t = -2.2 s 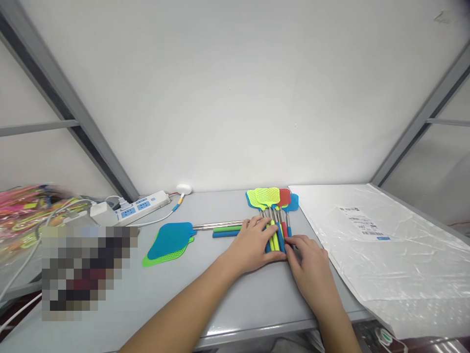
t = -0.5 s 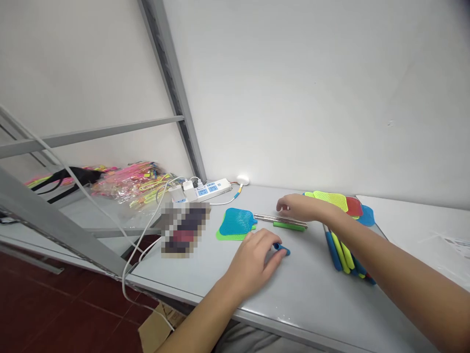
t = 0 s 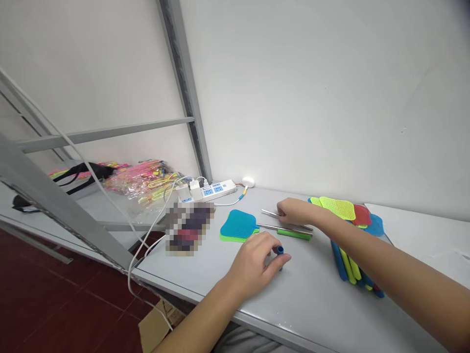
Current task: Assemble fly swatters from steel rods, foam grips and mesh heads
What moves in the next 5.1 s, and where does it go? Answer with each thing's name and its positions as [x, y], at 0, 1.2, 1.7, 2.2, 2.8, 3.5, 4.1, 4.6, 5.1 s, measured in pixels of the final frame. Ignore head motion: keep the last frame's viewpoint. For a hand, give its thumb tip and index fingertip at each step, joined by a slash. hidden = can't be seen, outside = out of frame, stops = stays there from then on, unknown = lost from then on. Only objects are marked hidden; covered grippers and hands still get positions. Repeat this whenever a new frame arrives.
blue foam grip: [279, 254] [281, 256] [278, 251] [280, 250] [286, 254] [286, 252] [356, 259] [346, 288] [286, 283]
steel telescopic rod: [283, 218] [298, 207] [286, 193] [293, 180] [312, 192] [307, 215] [464, 266] outside [334, 254]
left hand: [287, 256]/[281, 256] [286, 255]/[277, 261] [285, 255]/[274, 260] [285, 254]/[276, 259] [291, 259]/[282, 265] [292, 259]/[288, 263] [296, 207]/[331, 222] [270, 237]/[312, 253] [270, 243]/[288, 256]
right hand: [283, 218]/[283, 217] [290, 212]/[292, 210] [283, 207]/[284, 204] [284, 201]/[284, 197] [296, 210]/[300, 207] [289, 213]/[285, 213] outside [458, 243]/[443, 291] [325, 235]/[319, 274]

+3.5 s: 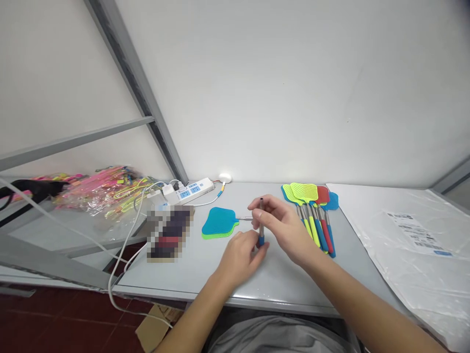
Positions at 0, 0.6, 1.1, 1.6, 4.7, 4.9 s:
blue foam grip: [261, 241] [307, 239] [297, 264] [255, 270] hidden hidden
steel telescopic rod: [261, 217] [351, 236] [350, 248] [283, 250] hidden [258, 232]
blue mesh swatter head: [220, 222] [220, 222] [220, 222] [220, 222] [243, 224] [221, 212]
left hand: [266, 246]/[263, 250] [263, 203]/[291, 211] [241, 234]/[275, 241] [243, 238]/[260, 246] [252, 230]/[257, 228] [231, 220]/[240, 218]
right hand: [253, 213]/[251, 212] [403, 207]/[400, 237] [361, 219]/[351, 254] [279, 229]/[277, 259] [264, 231]/[263, 237] [263, 242]/[255, 243]

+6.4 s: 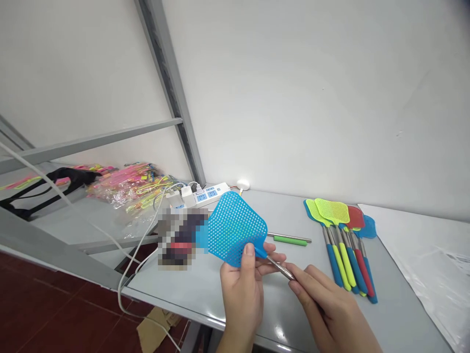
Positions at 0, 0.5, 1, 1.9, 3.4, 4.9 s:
blue foam grip: hidden hidden [317, 274] [329, 311] outside hidden
steel telescopic rod: [283, 272] [291, 275] [300, 249] [301, 284] [364, 288] hidden
blue mesh swatter head: [234, 229] [248, 228] [267, 202] [246, 229] [172, 218] [351, 212]
left hand: [251, 243]/[263, 246] [267, 249]/[282, 257] [273, 253]/[274, 248] [283, 258]/[296, 268] [200, 214]/[208, 214] [287, 254]/[288, 246]
right hand: [296, 288]/[279, 268] [292, 278]/[282, 288] [312, 277]/[304, 272] [315, 309]/[310, 311] outside [333, 229]/[336, 228]

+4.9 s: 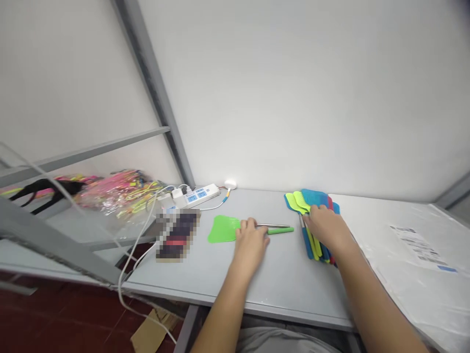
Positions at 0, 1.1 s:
blue mesh swatter head: [316, 199] [297, 200]
green foam grip: [279, 230] [246, 244]
steel telescopic rod: [270, 226] [272, 196]
left hand: [268, 239]/[269, 232] [252, 244]/[256, 236]
right hand: [303, 214]/[307, 214] [260, 207]/[265, 205]

